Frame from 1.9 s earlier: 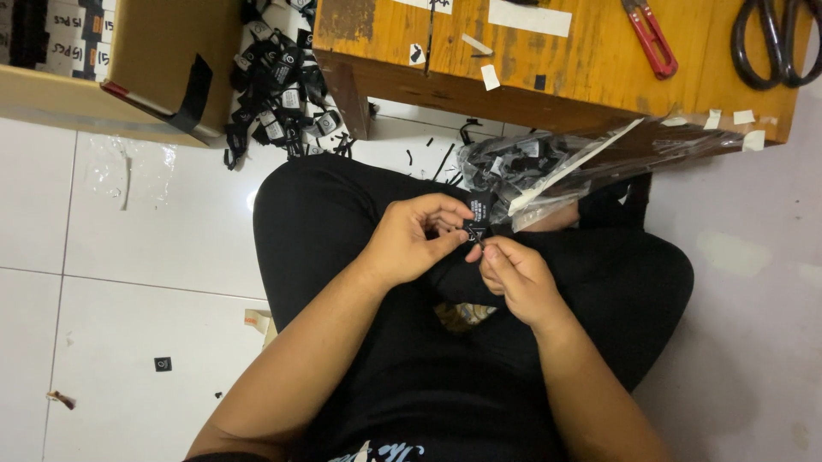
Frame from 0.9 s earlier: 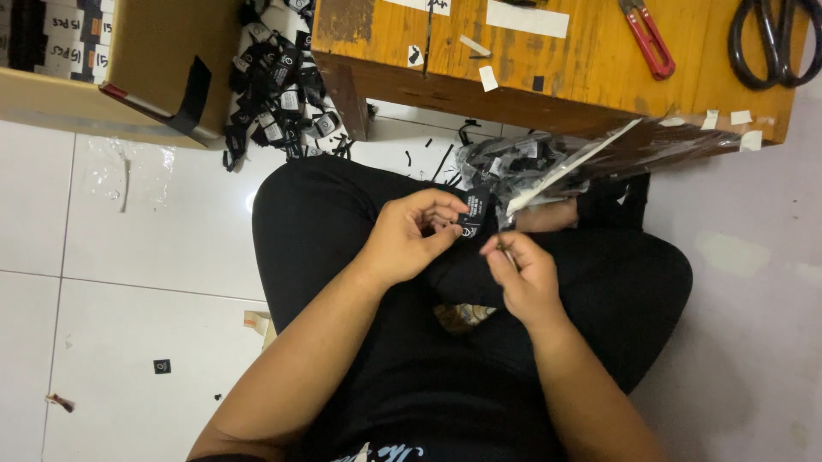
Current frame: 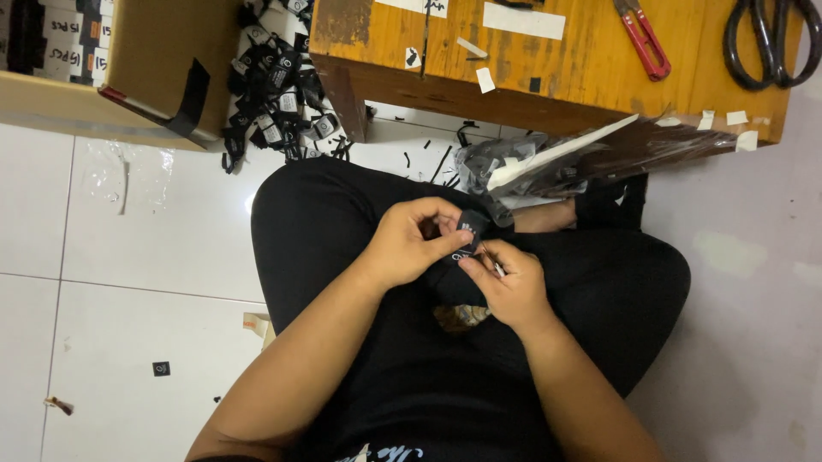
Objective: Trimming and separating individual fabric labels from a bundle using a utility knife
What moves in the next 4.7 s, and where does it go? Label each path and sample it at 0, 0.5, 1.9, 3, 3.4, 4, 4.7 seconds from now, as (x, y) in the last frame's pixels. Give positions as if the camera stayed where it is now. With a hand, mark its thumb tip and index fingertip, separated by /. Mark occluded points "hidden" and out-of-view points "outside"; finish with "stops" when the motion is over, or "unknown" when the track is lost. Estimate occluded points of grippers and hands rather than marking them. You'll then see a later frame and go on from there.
black fabric label with white print: (469, 234) (470, 233) (465, 235) (466, 230) (455, 237) (443, 219) (430, 211)
small black and white thread snips: (496, 266) (495, 257) (527, 240) (518, 239) (514, 240) (491, 236) (470, 235)
left hand: (470, 241)/(464, 229) (466, 240)/(457, 231) (461, 232)/(465, 198) (469, 244)/(468, 235) (466, 244)/(463, 235) (451, 222)/(457, 224) (435, 215)/(441, 218)
right hand: (462, 259)/(471, 257) (463, 251)/(470, 255) (484, 237)/(493, 234) (480, 238)/(488, 232) (475, 241)/(482, 234) (503, 234)/(472, 228) (476, 231)/(453, 219)

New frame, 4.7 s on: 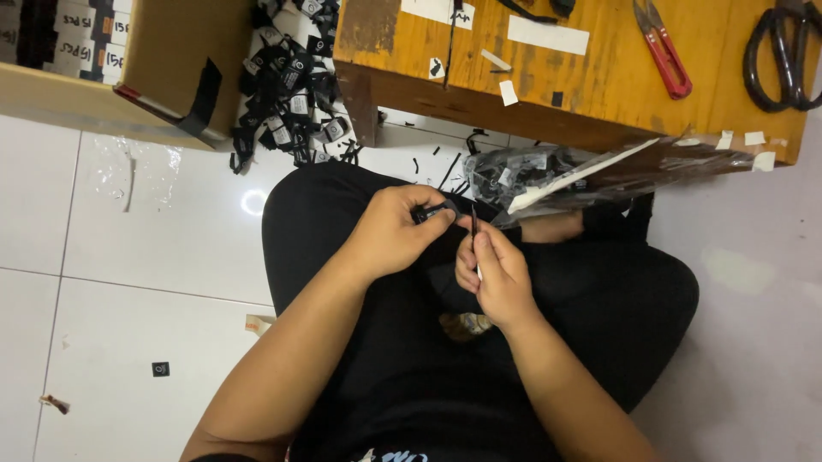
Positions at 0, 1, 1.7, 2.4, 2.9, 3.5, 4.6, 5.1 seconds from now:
black fabric label with white print: (437, 212) (436, 217) (435, 218) (437, 217) (445, 218) (438, 222) (451, 228) (452, 230)
left hand: (442, 216)/(448, 218) (445, 223)/(451, 229) (443, 225)/(450, 230) (444, 225)/(450, 229) (442, 221)/(448, 228) (445, 221)/(453, 229) (447, 227)/(455, 236) (447, 227)/(454, 239)
right hand: (482, 233)/(458, 219) (473, 235)/(446, 233) (470, 236)/(446, 235) (472, 236)/(448, 232) (480, 240)/(454, 232) (485, 242)/(478, 234) (477, 235)/(473, 227) (475, 235)/(470, 229)

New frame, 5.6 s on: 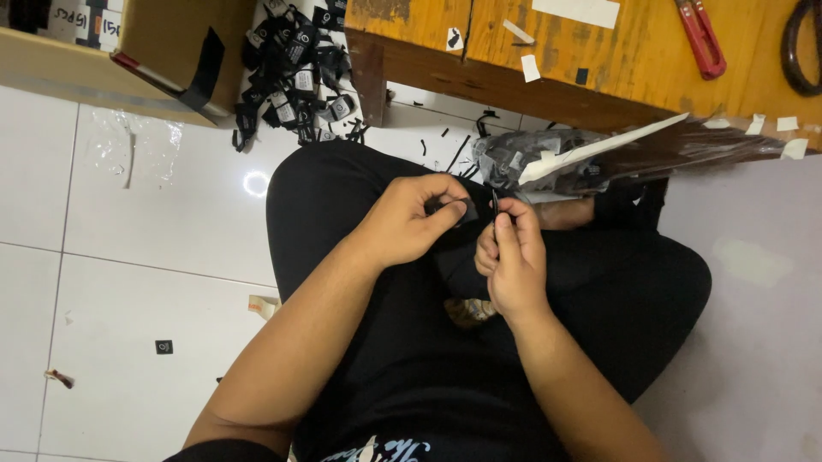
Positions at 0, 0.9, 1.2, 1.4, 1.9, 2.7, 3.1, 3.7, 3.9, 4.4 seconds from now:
small black and white thread snips: (496, 213) (502, 224) (514, 224) (510, 224) (514, 228) (511, 224) (506, 233) (490, 227) stops
left hand: (457, 208)/(466, 213) (474, 239)/(451, 240) (470, 219)/(471, 202) (466, 219)/(475, 199) (468, 217)/(471, 208) (464, 205)/(468, 196) (462, 202)/(470, 193) (469, 210)/(475, 209) stops
right hand: (504, 213)/(496, 204) (475, 219)/(474, 215) (484, 216)/(485, 214) (479, 218)/(482, 213) (474, 224)/(501, 203) (484, 220)/(482, 208) (518, 221)/(497, 212) (504, 220)/(472, 234) (502, 220)/(472, 234) (497, 218)/(469, 235)

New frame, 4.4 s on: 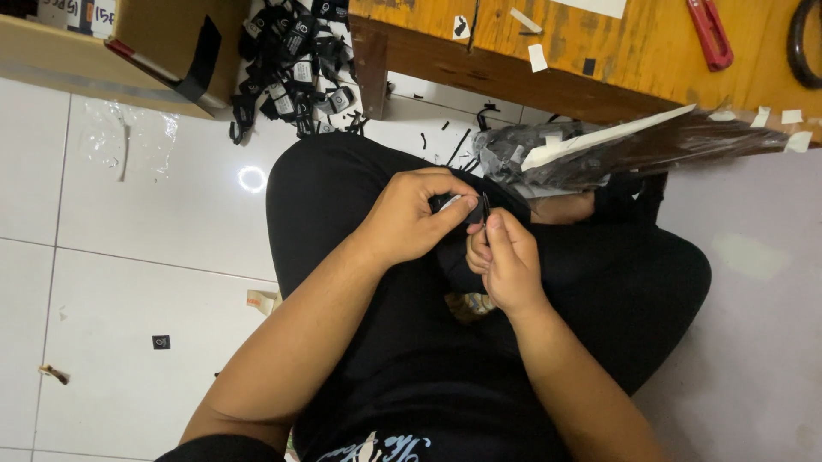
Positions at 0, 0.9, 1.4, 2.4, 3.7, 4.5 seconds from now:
black fabric label with white print: (464, 205) (466, 203) (460, 205) (465, 203) (456, 192) (455, 191)
small black and white thread snips: (487, 218) (493, 215) (519, 218) (517, 214) (499, 210) (485, 222)
left hand: (468, 203)/(475, 204) (469, 201)/(477, 198) (471, 210)/(451, 220) (473, 210)/(474, 195) (462, 199)/(463, 186) (465, 198)/(471, 167)
right hand: (497, 213)/(469, 229) (506, 208)/(474, 224) (492, 213)/(492, 209) (482, 210)/(489, 206) (502, 207)/(476, 208) (496, 211)/(460, 221)

